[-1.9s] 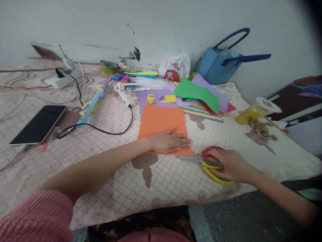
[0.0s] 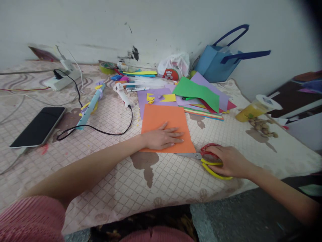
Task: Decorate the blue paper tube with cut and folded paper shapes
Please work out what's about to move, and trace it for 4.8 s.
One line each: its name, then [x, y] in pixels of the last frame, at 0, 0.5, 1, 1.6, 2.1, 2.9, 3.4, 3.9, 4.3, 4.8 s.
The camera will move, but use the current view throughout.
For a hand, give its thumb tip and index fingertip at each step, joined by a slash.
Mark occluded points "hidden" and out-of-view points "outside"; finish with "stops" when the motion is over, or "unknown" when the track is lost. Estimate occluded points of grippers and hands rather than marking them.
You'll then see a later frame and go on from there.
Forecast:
scissors with red and yellow handles: [204, 159] [203, 158] [202, 159] [201, 159] [198, 158] [196, 158] [195, 158] [197, 158] [197, 159] [195, 159]

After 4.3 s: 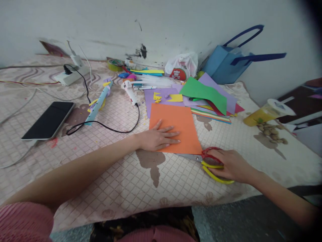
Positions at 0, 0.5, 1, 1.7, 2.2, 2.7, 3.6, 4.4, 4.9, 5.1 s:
scissors with red and yellow handles: [204, 161] [201, 161] [201, 160] [199, 160] [197, 160] [196, 159] [193, 159] stops
right hand: [208, 167]/[204, 157] [206, 166]/[202, 156] [205, 166]/[202, 155] [204, 166]/[200, 155] [202, 166]/[199, 156] [202, 165]/[197, 155] [198, 164]/[195, 154] [198, 165]/[194, 154] [196, 164]/[193, 153] [195, 163]/[193, 154]

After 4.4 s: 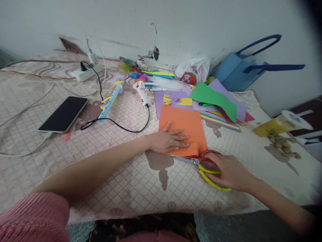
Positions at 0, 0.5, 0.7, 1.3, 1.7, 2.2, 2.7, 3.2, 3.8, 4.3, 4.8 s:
scissors with red and yellow handles: [200, 165] [199, 164] [198, 164] [197, 164] [195, 164] [191, 163] [190, 163] [187, 163] [184, 163] [181, 162] [179, 162]
left hand: [179, 149]/[190, 146] [172, 145]/[182, 144] unknown
right hand: [207, 171]/[203, 160] [205, 170]/[202, 159] [204, 170]/[202, 159] [203, 169]/[201, 158] [202, 170]/[200, 161] [200, 168]/[197, 159] [199, 168]/[196, 159] [197, 168]/[196, 159] [195, 168]/[194, 160] [192, 167]/[191, 158] [192, 167]/[190, 158]

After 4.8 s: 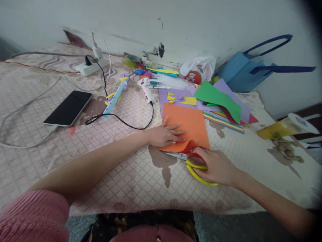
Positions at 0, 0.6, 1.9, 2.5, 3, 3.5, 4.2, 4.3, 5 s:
scissors with red and yellow handles: [189, 159] [187, 160] [236, 148] [239, 148] stops
large orange paper sheet: [185, 126] [185, 126] [189, 127] [188, 127] [215, 102] [223, 105] stops
orange paper strip: hidden hidden [191, 149] [175, 150] [173, 146] [167, 140] [178, 137] [180, 132] [183, 130]
left hand: [176, 144]/[186, 142] [176, 144]/[186, 143] [187, 150]/[184, 145] [180, 147]/[172, 147] [181, 144]/[173, 145] [175, 136]/[169, 137] [165, 135]/[163, 133] [164, 127]/[161, 125] [172, 135]/[175, 127]
right hand: [195, 166]/[193, 157] [193, 166]/[191, 157] [234, 142]/[240, 147] [202, 121]/[206, 118] [234, 102]/[231, 103] [263, 100]/[252, 100] [193, 134]/[194, 133] [197, 131]/[195, 128] [194, 143]/[190, 137]

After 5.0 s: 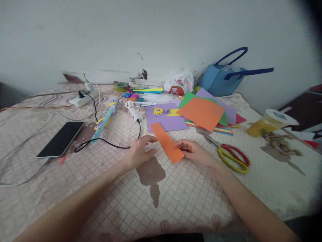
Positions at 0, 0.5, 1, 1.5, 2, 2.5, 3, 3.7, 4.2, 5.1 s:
left hand: [156, 150]/[158, 142] [167, 173]/[169, 154] [157, 180]/[166, 172] [178, 173]/[174, 169] [173, 162]/[175, 168] [169, 168]/[176, 167] [169, 165]/[178, 164] [168, 167]/[178, 165] [172, 168]/[178, 165] [168, 168]/[170, 160]
right hand: [179, 154]/[175, 149] [178, 158]/[171, 152] [176, 165]/[172, 166] [172, 166]/[174, 163] [173, 164]/[174, 166] [173, 166]/[174, 166] [175, 165]/[175, 166] [175, 165]/[176, 166] [175, 164]/[174, 166] [176, 166]/[173, 162]

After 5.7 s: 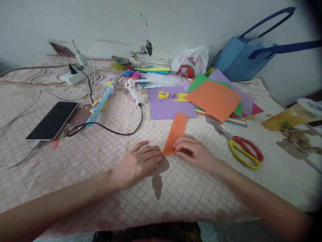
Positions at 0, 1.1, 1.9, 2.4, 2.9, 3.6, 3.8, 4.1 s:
left hand: [158, 165]/[165, 159] [157, 163]/[161, 160] [161, 173]/[169, 164] [166, 177]/[171, 160] [166, 179]/[171, 162] stops
right hand: [177, 152]/[177, 154] [171, 144]/[173, 148] stops

